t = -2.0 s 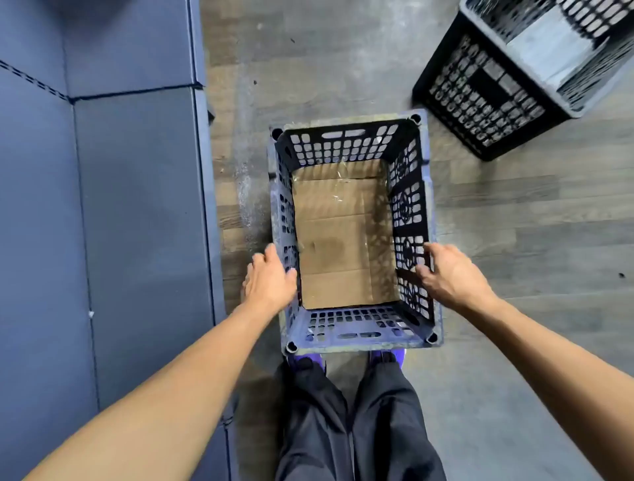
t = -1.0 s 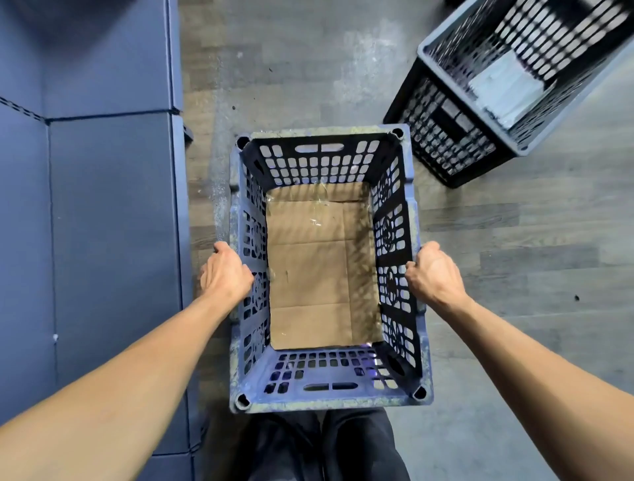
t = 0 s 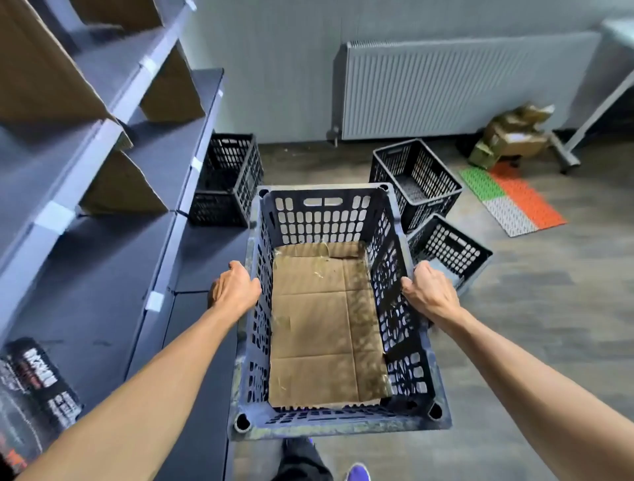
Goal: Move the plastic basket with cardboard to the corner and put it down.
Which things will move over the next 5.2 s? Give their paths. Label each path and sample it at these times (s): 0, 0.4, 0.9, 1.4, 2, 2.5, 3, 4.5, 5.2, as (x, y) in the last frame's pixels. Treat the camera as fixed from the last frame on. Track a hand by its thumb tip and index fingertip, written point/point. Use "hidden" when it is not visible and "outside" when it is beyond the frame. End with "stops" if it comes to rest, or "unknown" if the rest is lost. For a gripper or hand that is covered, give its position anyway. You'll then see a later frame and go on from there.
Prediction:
dark blue plastic basket lined with cardboard: (332, 309) (312, 276) (320, 232) (336, 185) (315, 145) (296, 113) (311, 89) (296, 51) (302, 50)
left hand: (251, 279)/(235, 273) (235, 234)/(220, 232) (246, 192)/(235, 194) (264, 155)/(253, 157) (258, 118)/(248, 122) (246, 88)/(240, 88) (261, 68)/(257, 70) (257, 41)/(252, 38) (267, 53)/(266, 56)
right hand: (410, 275)/(419, 282) (396, 236)/(402, 241) (393, 186)/(403, 192) (396, 141)/(406, 145) (368, 111)/(377, 116) (348, 87)/(356, 91) (351, 63)/(359, 67) (329, 31)/(334, 33) (319, 32)/(324, 33)

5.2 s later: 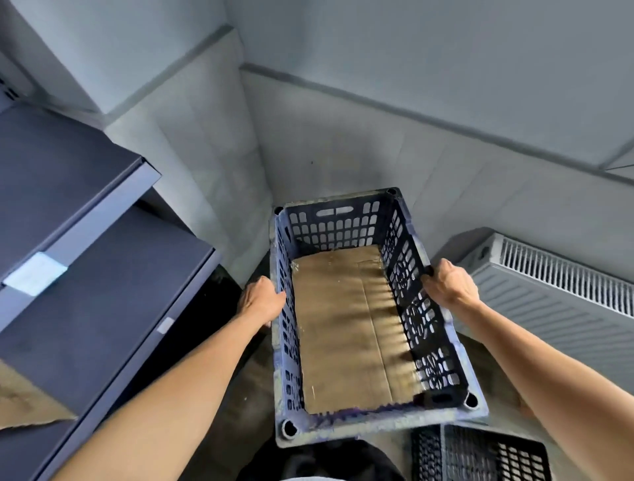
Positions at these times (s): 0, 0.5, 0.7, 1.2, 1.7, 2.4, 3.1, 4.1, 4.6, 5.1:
dark blue plastic basket lined with cardboard: (362, 315) (352, 297) (346, 293) (343, 300) (344, 305) (345, 302) (344, 299) (345, 288) stops
left hand: (281, 292)/(273, 302) (277, 277)/(268, 281) (278, 278)/(267, 282) (293, 304)/(289, 309) (311, 318)/(307, 322) (327, 319)/(326, 323) (334, 318)/(335, 323) (333, 306)/(328, 299) (339, 315)/(337, 306) (345, 325)/(342, 320)
right hand: (428, 275)/(440, 278) (397, 250)/(405, 252) (387, 243)/(394, 244) (377, 245)/(377, 244) (369, 260)/(365, 256) (366, 262)/(362, 255) (365, 267)/(362, 253) (382, 284)/(382, 277) (373, 325)/(378, 321) (369, 345)/(372, 337)

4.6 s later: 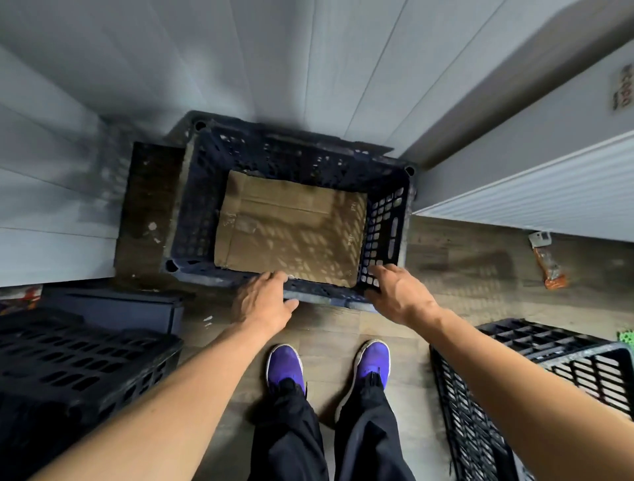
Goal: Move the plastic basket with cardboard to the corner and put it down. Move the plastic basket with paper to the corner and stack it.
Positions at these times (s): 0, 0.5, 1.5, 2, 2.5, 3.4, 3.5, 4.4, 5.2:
dark blue plastic basket lined with cardboard: (292, 218) (288, 213) (297, 216) (307, 220) stops
left hand: (296, 294)/(286, 275) (311, 297)/(303, 284) (332, 296)/(322, 281) (419, 331)/(400, 307) (494, 449)/(472, 401) outside outside outside outside
right hand: (367, 291)/(371, 273) (363, 314)/(363, 294) (391, 309)/(383, 293) (474, 335)/(464, 306) (544, 475)/(540, 437) outside outside outside outside

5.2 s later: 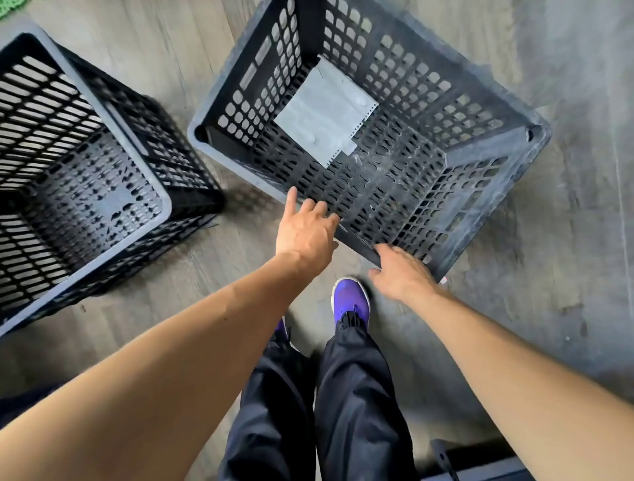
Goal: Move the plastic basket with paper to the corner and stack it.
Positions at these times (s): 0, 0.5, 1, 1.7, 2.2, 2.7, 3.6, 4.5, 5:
black plastic basket with a sheet of paper: (369, 139) (368, 132) (368, 140) (368, 106) (180, 53) outside outside outside outside
left hand: (337, 240)/(334, 217) (326, 212)/(321, 195) (344, 192)/(323, 179) (372, 223)/(324, 190) unknown
right hand: (371, 268)/(377, 247) (366, 250)/(378, 246) (396, 232)/(418, 239) (523, 273)/(574, 298) unknown

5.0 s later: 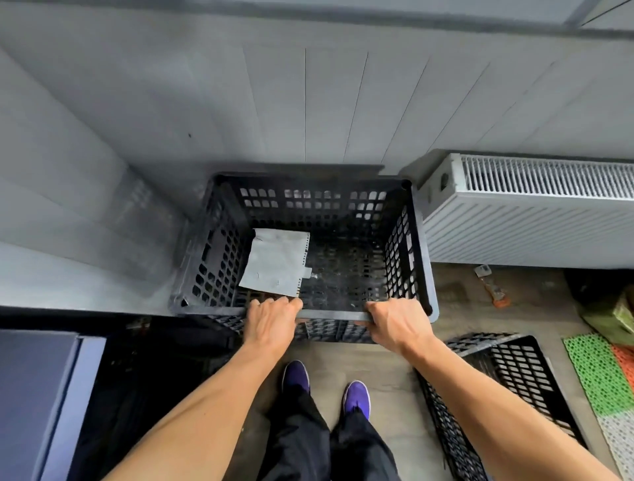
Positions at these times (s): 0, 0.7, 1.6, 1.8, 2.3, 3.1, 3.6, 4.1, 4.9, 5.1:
black plastic basket with a sheet of paper: (309, 258) (313, 241) (315, 245) (316, 248) (315, 252) (310, 256) (308, 256) (309, 254) (316, 258) (316, 258)
left hand: (291, 316)/(295, 307) (305, 298)/(307, 289) (316, 302)/(316, 295) (315, 303)/(317, 298) (280, 303)/(286, 300) (275, 306)/(285, 299) (273, 307)/(283, 302) (308, 316)/(308, 309) (345, 315)/(361, 313) (346, 313)/(362, 311)
right hand: (363, 315)/(374, 313) (361, 296)/(365, 291) (353, 305)/(358, 299) (351, 305)/(358, 303) (331, 304)/(332, 299) (326, 306)/(330, 304) (324, 307)/(329, 305) (341, 316)/(335, 305) (383, 315)/(373, 310) (383, 315)/(370, 308)

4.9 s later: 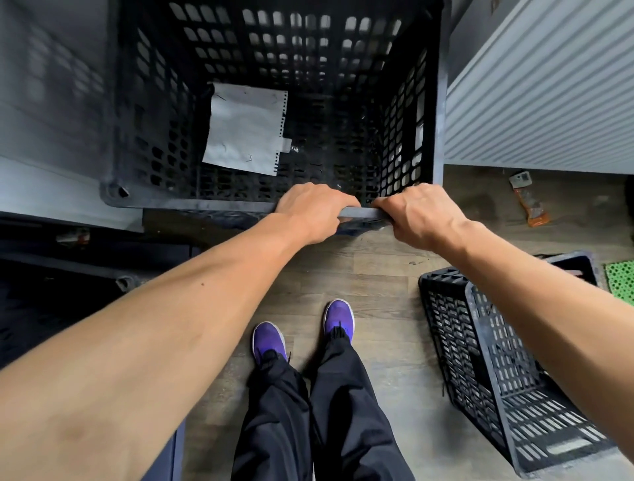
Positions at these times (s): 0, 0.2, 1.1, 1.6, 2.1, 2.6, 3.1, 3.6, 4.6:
black plastic basket with a sheet of paper: (282, 114) (283, 112) (280, 107) (282, 107) (284, 107) (277, 117) (278, 116) (281, 108) (264, 117)
left hand: (331, 211)/(357, 210) (333, 209)/(359, 207) (339, 210)/(358, 202) (339, 209)/(359, 204) (316, 211)/(327, 203) (280, 204)/(310, 194) (282, 203)/(311, 196) (296, 205)/(308, 198) (134, 192)/(149, 193)
right hand: (392, 213)/(377, 206) (393, 213)/(372, 204) (368, 214)/(377, 214) (366, 212)/(379, 213) (367, 214)/(362, 200) (374, 210)/(363, 203) (373, 212)/(364, 203) (358, 213)/(360, 204) (247, 201)/(256, 195)

